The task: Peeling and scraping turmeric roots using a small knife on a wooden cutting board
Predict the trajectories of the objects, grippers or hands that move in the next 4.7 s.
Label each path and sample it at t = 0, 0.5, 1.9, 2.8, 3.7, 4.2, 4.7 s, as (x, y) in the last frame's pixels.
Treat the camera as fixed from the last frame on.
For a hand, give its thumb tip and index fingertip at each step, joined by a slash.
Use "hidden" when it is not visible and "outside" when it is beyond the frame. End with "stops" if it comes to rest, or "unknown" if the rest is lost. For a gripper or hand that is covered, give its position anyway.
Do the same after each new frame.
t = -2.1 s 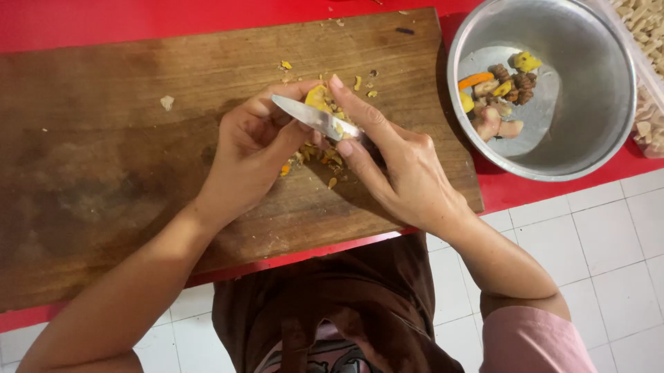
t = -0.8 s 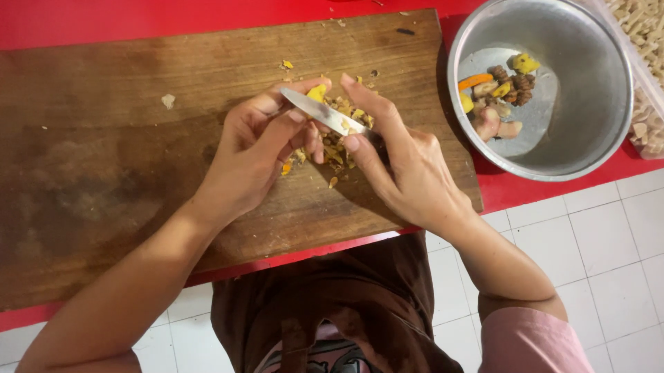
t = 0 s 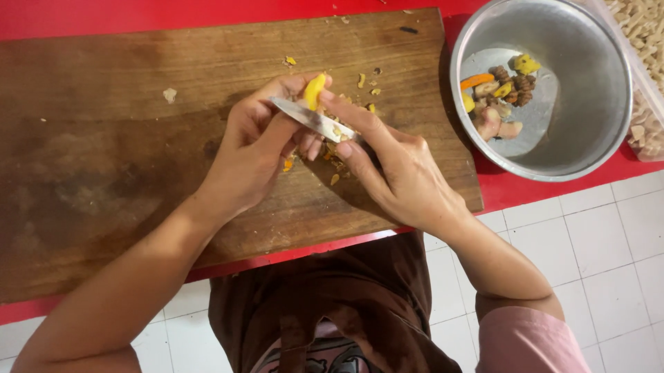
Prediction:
small knife with black handle: (345, 134) (333, 128) (363, 140) (372, 150) (379, 128) (391, 133) (391, 146)
small peeled yellow root piece: (313, 91) (302, 85) hidden hidden (474, 72) stops
long turmeric root, brown skin and orange flesh: (501, 76) (501, 76) hidden (543, 82) (329, 104) (328, 112) (334, 122)
left hand: (312, 101)/(334, 88) (307, 106)/(313, 123) (492, 115)/(516, 89) (524, 69)/(535, 68) (317, 99)/(311, 96) (316, 121)/(314, 76) (331, 130)/(328, 120)
right hand: (344, 147)/(330, 98) (344, 137)/(328, 99) (372, 160)/(369, 160) (377, 161)/(372, 173) (381, 145)/(381, 88) (396, 143)/(380, 104) (393, 158)/(387, 95)

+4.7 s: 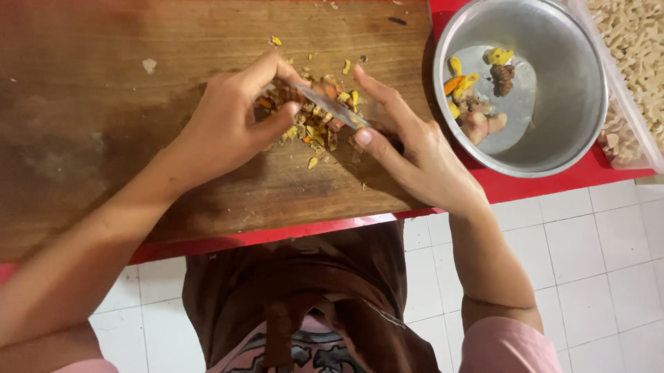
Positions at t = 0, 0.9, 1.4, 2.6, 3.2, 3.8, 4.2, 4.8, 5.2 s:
small knife with black handle: (360, 123) (313, 116) (304, 113) (290, 100) (282, 96) (295, 93) (323, 77) (302, 102) (294, 99)
long turmeric root, brown skin and orange flesh: (303, 92) (271, 63) (266, 59) (263, 64) (265, 72) (268, 73) (256, 69) stops
left hand: (302, 103)/(301, 95) (260, 64)/(274, 35) (258, 72)/(273, 33) (252, 74)/(275, 42) (252, 74)/(276, 46) (254, 74)/(278, 45) (244, 68)/(280, 30) (242, 70)/(274, 22) (243, 68)/(273, 20)
right hand: (361, 135)/(359, 73) (312, 130)/(295, 85) (306, 125)/(289, 84) (288, 112)/(276, 71) (293, 110)/(275, 74) (311, 96)/(285, 86) (327, 90)/(311, 49) (297, 116)/(282, 58) (289, 113)/(277, 61)

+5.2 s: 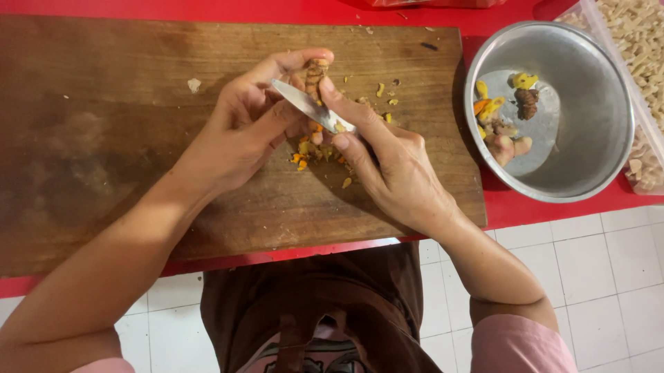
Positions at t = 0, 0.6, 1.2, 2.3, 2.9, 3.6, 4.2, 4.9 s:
small knife with black handle: (343, 126) (337, 126) (362, 121) (342, 128) (349, 125) (363, 109) (353, 121) (348, 106)
long turmeric root, brown skin and orange flesh: (315, 96) (318, 105) (318, 105) (322, 111) (322, 113) (317, 105) (321, 115) (323, 119)
left hand: (305, 100)/(328, 52) (310, 106)/(336, 69) (310, 103)/(335, 70) (319, 112)/(335, 82) (305, 118)/(334, 82) (312, 97)/(330, 76) (314, 106)/(336, 77) (316, 113)/(340, 91)
right hand: (338, 139)/(329, 90) (349, 138)/(328, 104) (365, 135)/(358, 92) (353, 136)/(340, 101) (348, 135)/(338, 89) (368, 119)/(353, 88) (349, 131)/(336, 83) (354, 118)/(340, 93)

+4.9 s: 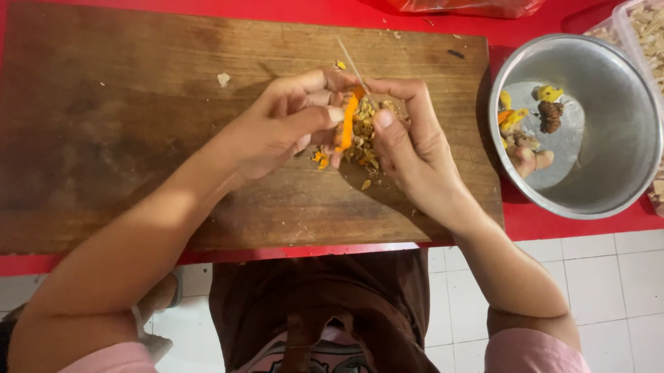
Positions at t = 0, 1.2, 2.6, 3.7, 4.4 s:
small knife with black handle: (376, 107) (386, 83) (361, 122) (388, 102) (366, 120)
long turmeric root, brown skin and orange flesh: (349, 118) (321, 64) (325, 68) (331, 80) (328, 78)
left hand: (343, 112)/(367, 92) (315, 62)/(321, 38) (318, 75)/(329, 45) (326, 78)/(348, 41) (321, 80)/(328, 39)
right hand: (382, 119)/(368, 93) (375, 102)/(367, 51) (365, 134)/(350, 90) (395, 109)/(377, 75) (369, 133)/(354, 87)

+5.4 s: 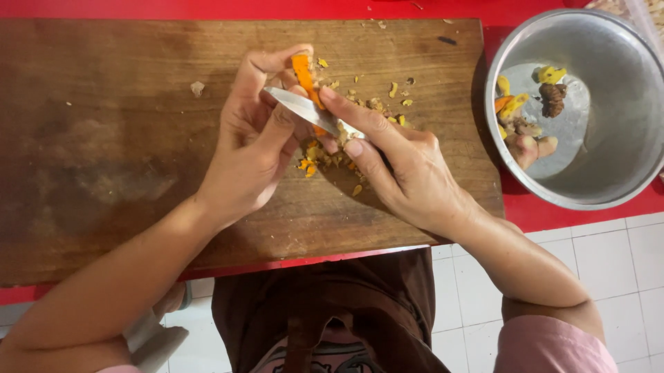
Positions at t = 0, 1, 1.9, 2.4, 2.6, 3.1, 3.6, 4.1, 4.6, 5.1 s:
small knife with black handle: (348, 132) (368, 99) (347, 123) (363, 120) (363, 117) (367, 109) (344, 135) (345, 132) (353, 128) (350, 130)
long turmeric root, brown skin and orange flesh: (310, 93) (325, 113) (320, 116) (326, 121) (335, 131) (293, 71) (291, 69) (294, 74) (292, 66) (299, 65)
left hand: (302, 103)/(304, 58) (315, 107)/(339, 78) (316, 115)/(325, 92) (328, 110)/(337, 101) (336, 119)/(346, 110) (287, 66)/(305, 39) (286, 76)/(297, 33) (290, 82)/(296, 46) (286, 78)/(299, 34) (296, 82)/(308, 32)
right hand: (352, 144)/(334, 93) (379, 122)/(362, 75) (360, 135)/(345, 96) (367, 128)/(356, 89) (366, 130)/(362, 90) (375, 122)/(375, 71) (345, 145)/(331, 97) (346, 142)/(335, 92) (353, 141)/(339, 91) (353, 141)/(337, 90)

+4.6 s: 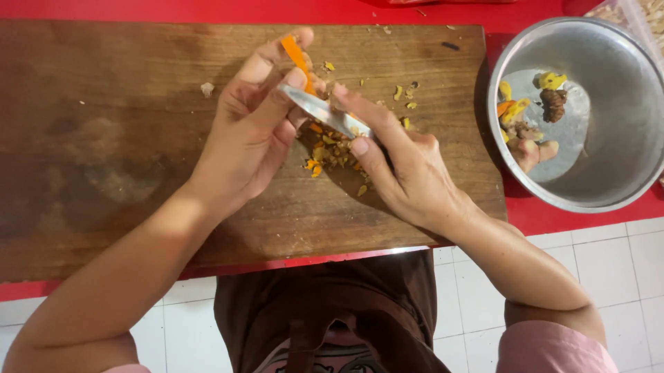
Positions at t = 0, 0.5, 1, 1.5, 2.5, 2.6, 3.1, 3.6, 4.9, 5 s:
small knife with black handle: (359, 128) (356, 131) (361, 125) (357, 129) (355, 126) (357, 126) (371, 123) (361, 128) (373, 121) (372, 122)
long turmeric root, brown skin and orange flesh: (301, 68) (308, 67) (319, 76) (320, 78) (338, 100) (340, 104) (324, 89) (335, 101) stops
left hand: (295, 79)/(308, 38) (305, 83)/(317, 36) (318, 98)/(324, 45) (319, 100)/(320, 47) (335, 117)/(340, 68) (337, 118)/(350, 73) (325, 107)/(326, 41) (331, 119)/(340, 80) (332, 118)/(349, 73) (332, 118)/(347, 76)
right hand: (359, 142)/(346, 93) (359, 141)/(344, 92) (364, 138)/(350, 94) (358, 142)/(349, 100) (356, 139)/(354, 101) (358, 140)/(356, 107) (371, 137)/(369, 80) (365, 136)/(354, 89) (370, 132)/(360, 80) (368, 131)/(360, 75)

